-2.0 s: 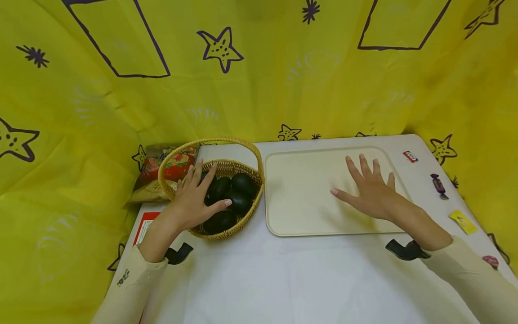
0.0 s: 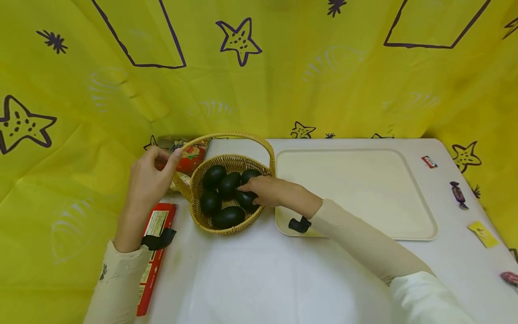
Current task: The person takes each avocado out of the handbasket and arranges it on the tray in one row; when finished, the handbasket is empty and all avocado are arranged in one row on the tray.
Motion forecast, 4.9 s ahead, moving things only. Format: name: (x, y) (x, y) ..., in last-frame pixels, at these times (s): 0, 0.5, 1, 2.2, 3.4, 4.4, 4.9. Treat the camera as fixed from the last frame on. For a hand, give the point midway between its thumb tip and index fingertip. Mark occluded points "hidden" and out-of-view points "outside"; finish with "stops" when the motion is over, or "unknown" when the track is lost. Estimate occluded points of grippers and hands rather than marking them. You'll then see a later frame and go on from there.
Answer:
dark green avocado: (246, 200) (245, 199) (245, 198) (245, 198) (245, 199) (244, 191) (248, 189)

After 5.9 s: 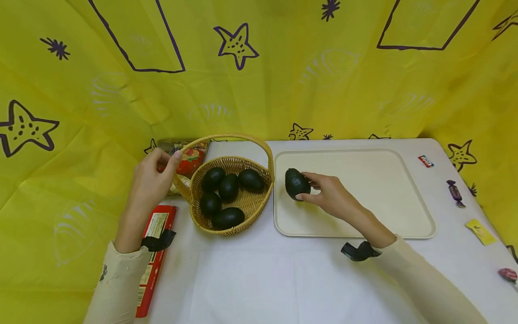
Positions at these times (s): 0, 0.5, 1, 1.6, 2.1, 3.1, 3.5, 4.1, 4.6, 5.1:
dark green avocado: (296, 184) (293, 184) (287, 185) stops
right hand: (303, 186) (299, 185) (293, 185) (289, 184) (292, 183) (253, 188) (235, 190) (230, 196) stops

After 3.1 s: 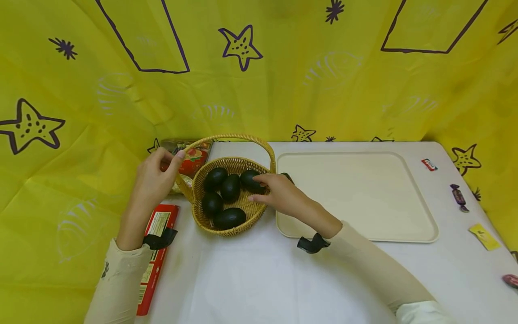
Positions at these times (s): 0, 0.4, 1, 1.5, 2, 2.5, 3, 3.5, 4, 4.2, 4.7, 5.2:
dark green avocado: (231, 188) (231, 188) (228, 190) (226, 191) (226, 191) (226, 191) (230, 188) (235, 187) (248, 187) (256, 186) (285, 183) (307, 181)
right hand: (255, 189) (238, 191) (232, 196) (232, 198) (234, 199) (233, 197) (235, 197) (236, 192) (251, 186) (261, 187) (292, 185) (315, 182)

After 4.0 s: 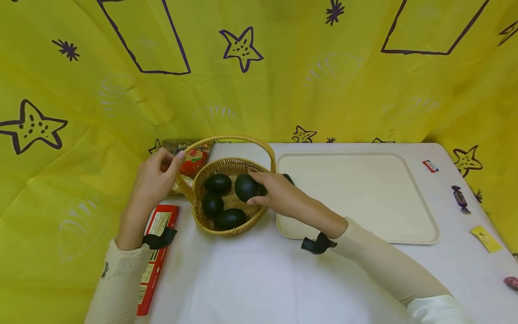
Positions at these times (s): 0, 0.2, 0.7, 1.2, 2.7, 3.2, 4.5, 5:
dark green avocado: (248, 187) (256, 186) (285, 183) (307, 181) (306, 188) stops
right hand: (251, 187) (261, 187) (292, 186) (315, 183) (312, 189) (313, 189) (247, 190) (224, 195)

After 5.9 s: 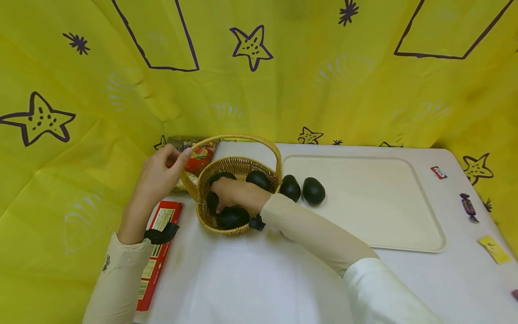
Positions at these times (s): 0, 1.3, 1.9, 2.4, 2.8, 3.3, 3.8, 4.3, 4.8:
dark green avocado: (214, 202) (217, 194) (254, 185) (298, 189) (335, 187) (344, 192) (339, 191) stops
right hand: (218, 205) (220, 194) (258, 186) (306, 192) (341, 191) (350, 194) stops

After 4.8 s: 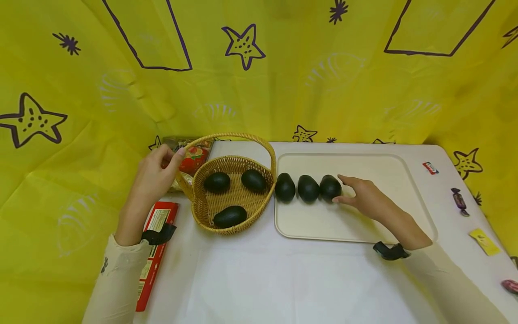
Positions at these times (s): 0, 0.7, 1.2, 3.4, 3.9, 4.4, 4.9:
right hand: (340, 188) (294, 192) (240, 193) (215, 187) (217, 189) (215, 183) (219, 180)

